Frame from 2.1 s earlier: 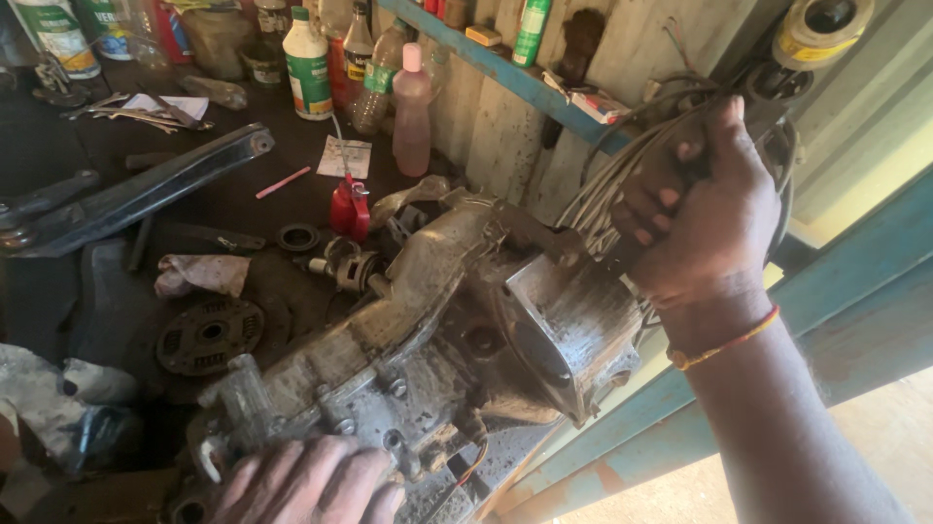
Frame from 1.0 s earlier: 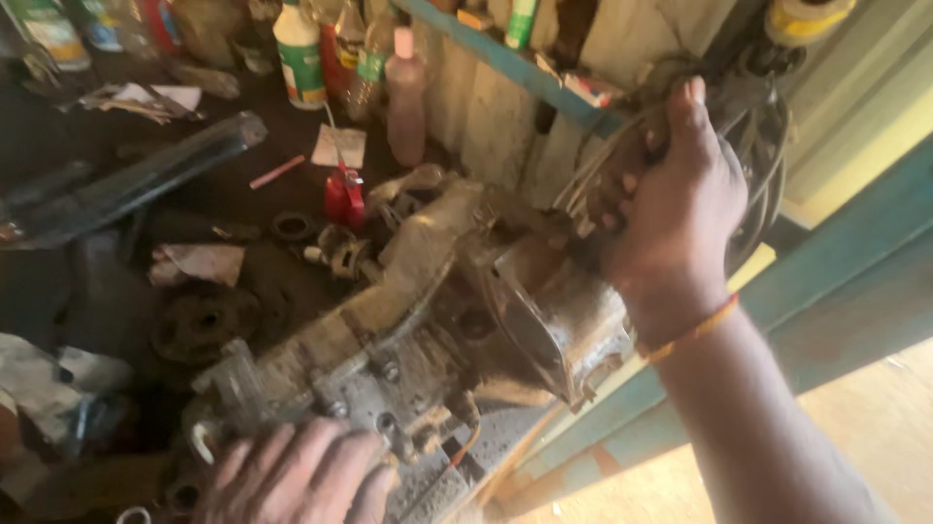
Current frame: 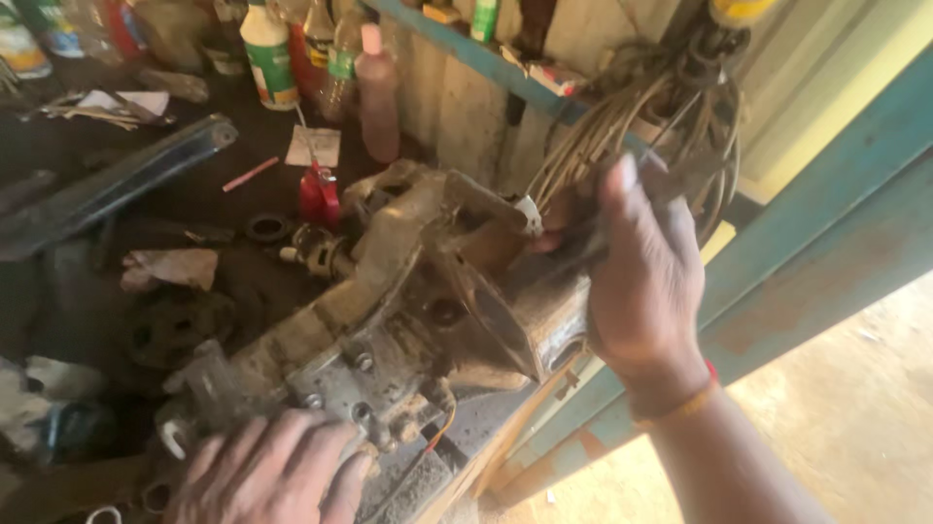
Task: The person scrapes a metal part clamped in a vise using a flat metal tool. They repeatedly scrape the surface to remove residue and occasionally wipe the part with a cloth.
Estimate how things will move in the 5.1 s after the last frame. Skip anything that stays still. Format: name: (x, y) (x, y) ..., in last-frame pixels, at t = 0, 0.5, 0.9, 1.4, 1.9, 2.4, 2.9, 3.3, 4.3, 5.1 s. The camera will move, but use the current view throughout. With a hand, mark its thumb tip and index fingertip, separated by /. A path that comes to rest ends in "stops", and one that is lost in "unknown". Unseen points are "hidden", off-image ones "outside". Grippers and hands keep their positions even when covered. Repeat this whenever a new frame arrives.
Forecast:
flat metal scraper blade: (620, 226) (740, 244) (726, 214) (720, 221) (691, 226) (660, 209) (664, 171) (640, 173) (626, 174) (608, 211)
right hand: (628, 172)/(587, 187) (668, 239)/(670, 226) (650, 219)/(645, 213) (638, 232)/(634, 237) (613, 247)/(608, 250) (629, 198)/(625, 189) (600, 211)/(601, 207) (588, 209)/(581, 204) (550, 229)/(544, 229) (533, 272)/(527, 265)

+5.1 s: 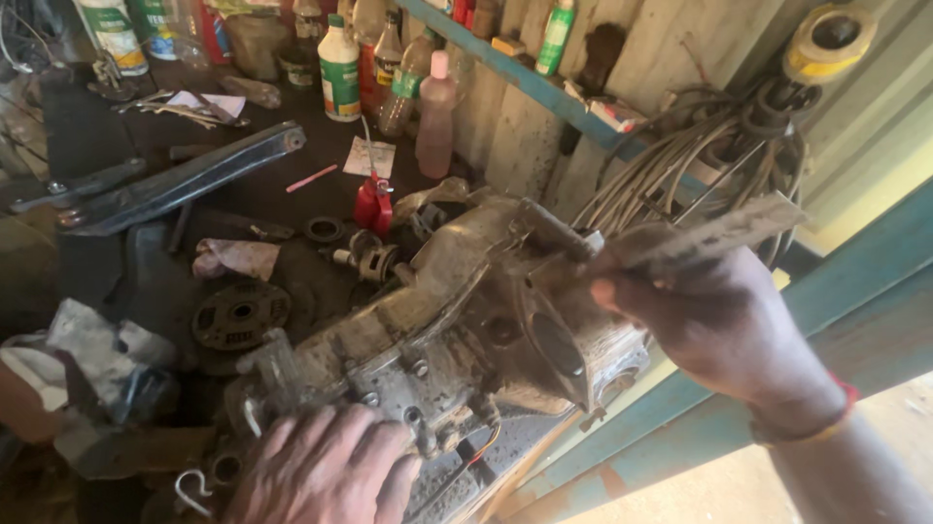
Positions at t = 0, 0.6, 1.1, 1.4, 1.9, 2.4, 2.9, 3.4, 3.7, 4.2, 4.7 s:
flat metal scraper blade: (688, 247) (713, 309) (717, 318) (667, 338) (709, 388) (736, 371) (629, 407) (693, 361) (677, 366) (755, 323) (739, 370)
right hand: (606, 298)/(600, 291) (627, 340)/(621, 325) (619, 332)/(624, 317) (614, 320)/(626, 314) (637, 337)/(631, 350) (698, 321)/(679, 328) (577, 352)/(580, 342) (651, 329)/(637, 314) (635, 332)/(599, 322) (697, 281)/(701, 259) (661, 323)/(677, 310)

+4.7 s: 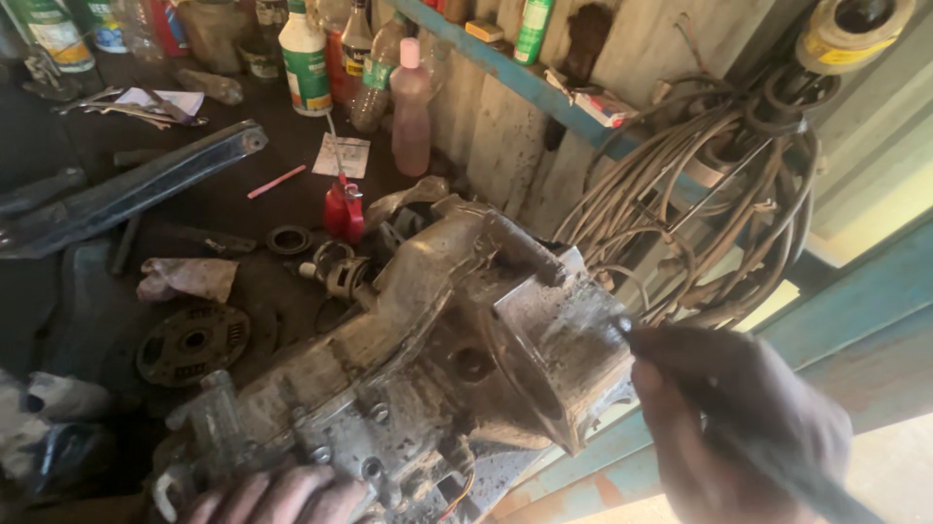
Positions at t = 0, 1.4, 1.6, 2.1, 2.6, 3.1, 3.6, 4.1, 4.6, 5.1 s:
flat metal scraper blade: (736, 422) (699, 341) (710, 324) (722, 434) (714, 409) (707, 402) (782, 412) (762, 352) (744, 318) (725, 312)
left hand: (367, 507)/(348, 480) (361, 521)/(350, 487) (355, 522)/(347, 491) (359, 521)/(349, 481) (362, 514)/(351, 486) (366, 519)/(351, 482) (360, 520)/(351, 481) (365, 518)/(353, 479) (357, 521)/(353, 478) (374, 519)/(356, 481)
right hand: (646, 363)/(664, 347) (617, 317)/(627, 316) (617, 304)/(629, 304) (631, 388)/(625, 372) (657, 382)/(663, 377) (662, 395)/(667, 393) (707, 387)/(734, 347) (693, 343)/(699, 337) (680, 332)/(658, 311) (666, 321)/(673, 284)

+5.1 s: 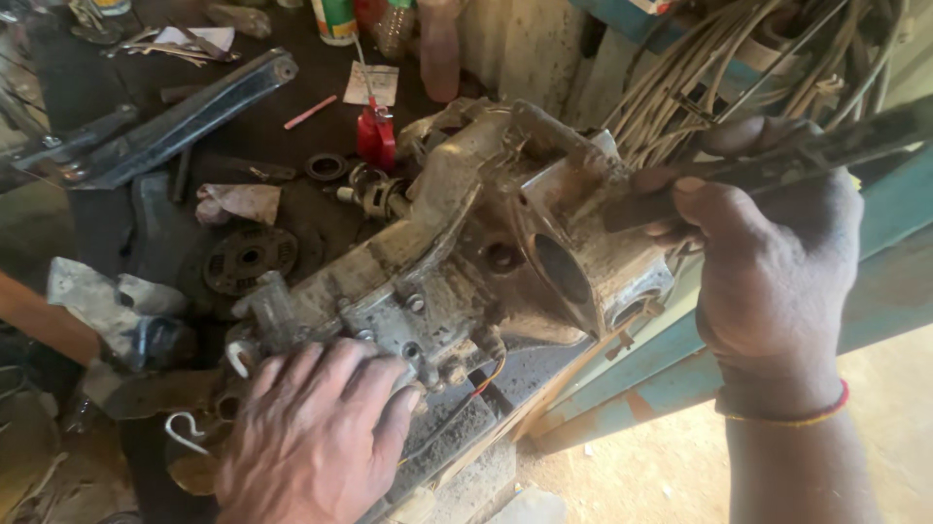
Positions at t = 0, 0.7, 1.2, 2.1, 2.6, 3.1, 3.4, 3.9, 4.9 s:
flat metal scraper blade: (765, 169) (747, 181) (731, 184) (783, 249) (826, 251) (684, 363) (694, 350) (672, 318) (705, 313)
left hand: (410, 398)/(393, 368) (408, 394)/(397, 361) (400, 403)/(390, 367) (613, 137)/(607, 140) (628, 137)/(610, 135) (624, 132)/(606, 131) (625, 130)/(606, 128) (621, 134)/(606, 133) (618, 118)/(604, 124)
right hand: (699, 187)/(709, 146) (682, 197)/(700, 153) (689, 199)/(710, 157) (740, 246)/(723, 223) (746, 231)/(717, 233) (642, 277)/(648, 264) (657, 260)/(654, 258) (638, 249)/(634, 223) (635, 246)/(628, 235)

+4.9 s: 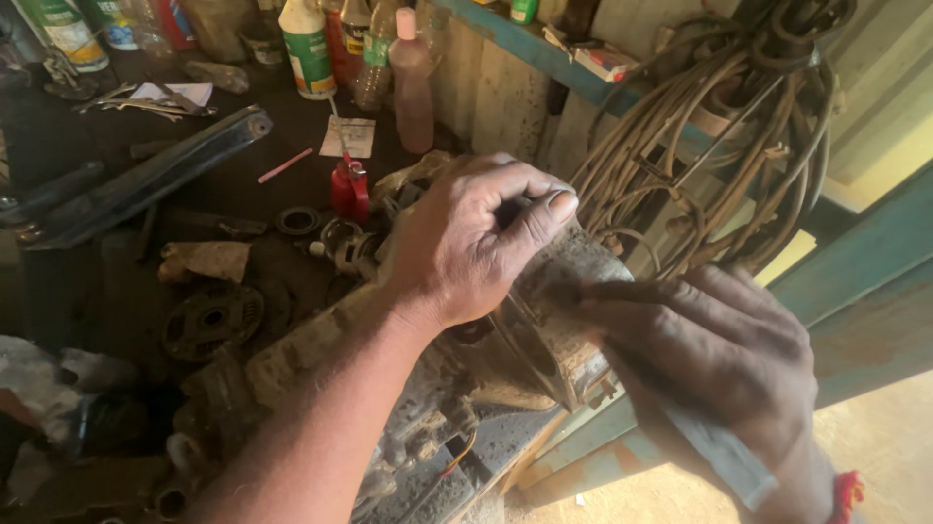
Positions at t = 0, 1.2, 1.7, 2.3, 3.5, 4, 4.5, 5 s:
flat metal scraper blade: (671, 408) (678, 397) (723, 312) (668, 332) (674, 369) (623, 304) (603, 301) (609, 286)
left hand: (574, 202)/(565, 200) (562, 192)/(563, 199) (561, 189)/(565, 193) (553, 189)/(558, 195) (522, 173)/(556, 186) (527, 168)/(565, 180) (511, 159)/(555, 174) (512, 151)/(557, 163)
right hand: (598, 331)/(589, 322) (597, 345)/(591, 346) (665, 268)/(658, 277) (607, 267)/(610, 273) (658, 380)/(598, 326) (581, 314)/(553, 277) (574, 323)/(543, 274) (605, 304)/(574, 283)

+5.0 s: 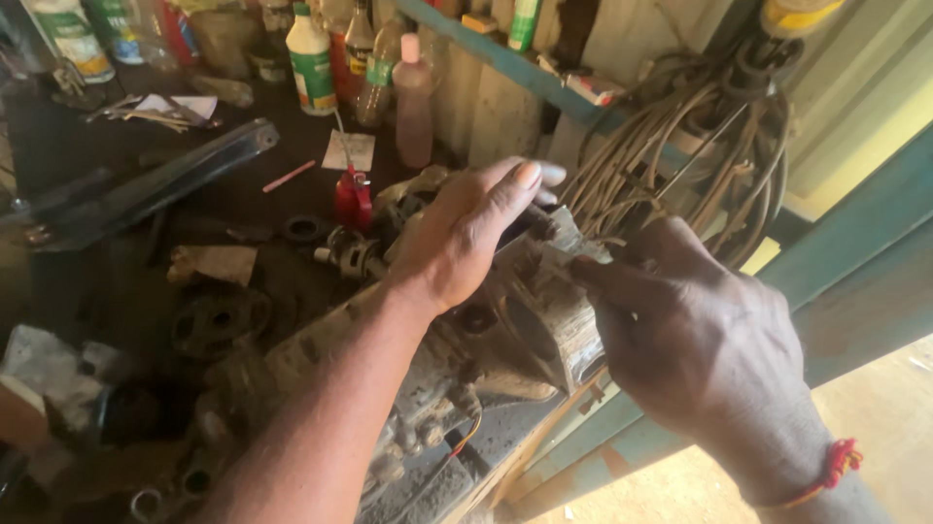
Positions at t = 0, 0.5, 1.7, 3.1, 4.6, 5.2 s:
flat metal scraper blade: (605, 277) (598, 268) (601, 228) (717, 141) (690, 264) (694, 278)
left hand: (527, 158)/(558, 173) (510, 158)/(550, 171) (505, 159)/(548, 169) (507, 160)/(551, 166) (522, 161)/(552, 165) (529, 160)/(552, 164)
right hand: (602, 292)/(574, 275) (596, 277)/(575, 265) (588, 236)/(573, 221) (728, 165)/(722, 136) (624, 246)/(636, 231) (643, 247)/(640, 215)

